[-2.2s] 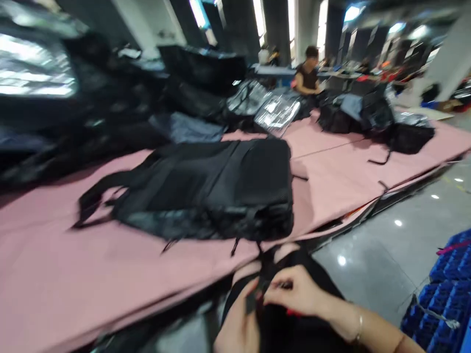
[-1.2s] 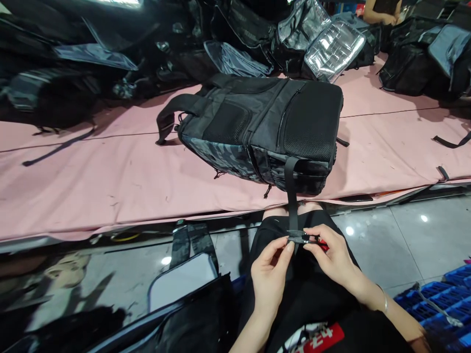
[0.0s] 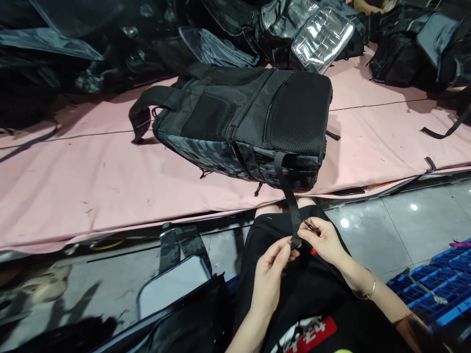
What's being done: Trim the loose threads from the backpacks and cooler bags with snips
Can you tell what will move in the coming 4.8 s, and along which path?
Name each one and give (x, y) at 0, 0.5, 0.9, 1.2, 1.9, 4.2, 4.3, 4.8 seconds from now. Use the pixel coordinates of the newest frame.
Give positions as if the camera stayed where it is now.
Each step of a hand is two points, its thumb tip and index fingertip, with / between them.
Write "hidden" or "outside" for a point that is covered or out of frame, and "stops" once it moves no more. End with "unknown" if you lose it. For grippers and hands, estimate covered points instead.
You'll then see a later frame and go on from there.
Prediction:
black and camouflage backpack: (245, 125) (246, 124) (248, 126) (248, 127) (235, 117) (202, 190) (180, 193) (167, 181)
thread snips with red ribbon: (312, 227) (309, 233) (307, 238) (308, 237) (337, 225) (315, 211) (314, 213) (282, 262)
left hand: (291, 247)/(294, 242) (285, 247)/(287, 248) (288, 247)/(291, 248) (291, 249)/(293, 251) (309, 181)/(316, 158) unknown
right hand: (298, 233)/(302, 237) (315, 236)/(310, 228) (312, 241)/(306, 233) (312, 239)/(308, 234) (336, 227)/(331, 222) (302, 215)/(309, 207) (306, 216)/(310, 207) (277, 273)/(277, 260)

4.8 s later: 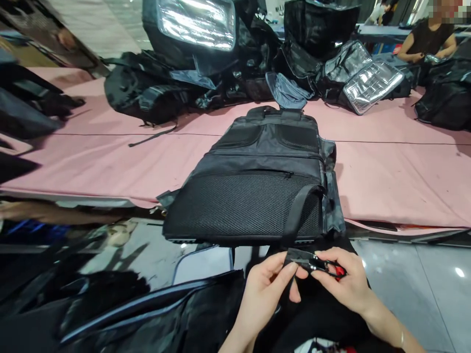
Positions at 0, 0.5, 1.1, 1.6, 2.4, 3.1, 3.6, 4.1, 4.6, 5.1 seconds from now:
thread snips with red ribbon: (321, 265) (327, 259) (325, 260) (337, 255) (332, 254) (325, 263) (329, 263) (334, 262) stops
left hand: (298, 264)/(301, 270) (297, 263)/(303, 268) (303, 263)/(305, 273) (306, 271)/(310, 276) (300, 262)/(301, 267) (303, 267)/(304, 268) (304, 265)/(303, 266) (296, 259)/(297, 261) stops
right hand: (316, 273)/(317, 261) (322, 267)/(323, 261) (325, 267)/(325, 261) (335, 262)/(329, 257) (327, 262)/(325, 249) (327, 272)/(325, 262) (330, 271)/(328, 262) stops

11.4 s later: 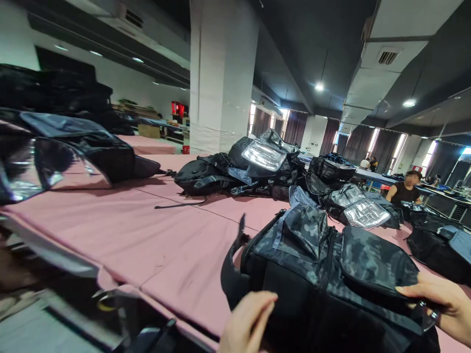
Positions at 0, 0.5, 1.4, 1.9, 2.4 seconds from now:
thread snips with red ribbon: (425, 308) (377, 266) (287, 253) (291, 256) (324, 240)
right hand: (413, 305)/(398, 293) (376, 267)/(365, 252) (287, 261)/(292, 253) (285, 263)/(293, 260) (319, 246)/(323, 241)

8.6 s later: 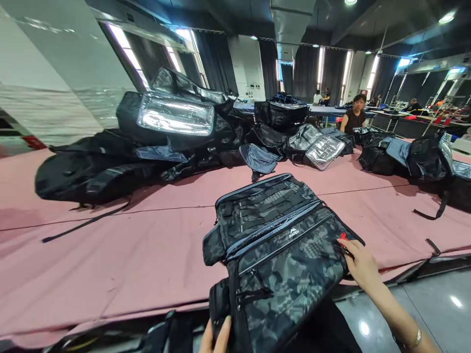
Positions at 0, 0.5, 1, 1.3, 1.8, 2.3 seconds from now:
black and camouflage backpack: (280, 255) (280, 264) (285, 262) (286, 263) (285, 260) (284, 258)
thread snips with red ribbon: (344, 245) (333, 256) (284, 239) (291, 247) (289, 241) (288, 241)
right hand: (350, 253)/(339, 241) (333, 254)/(328, 253) (288, 237)/(278, 240) (287, 243)/(285, 245) (289, 240)/(283, 243) (289, 240)/(283, 242)

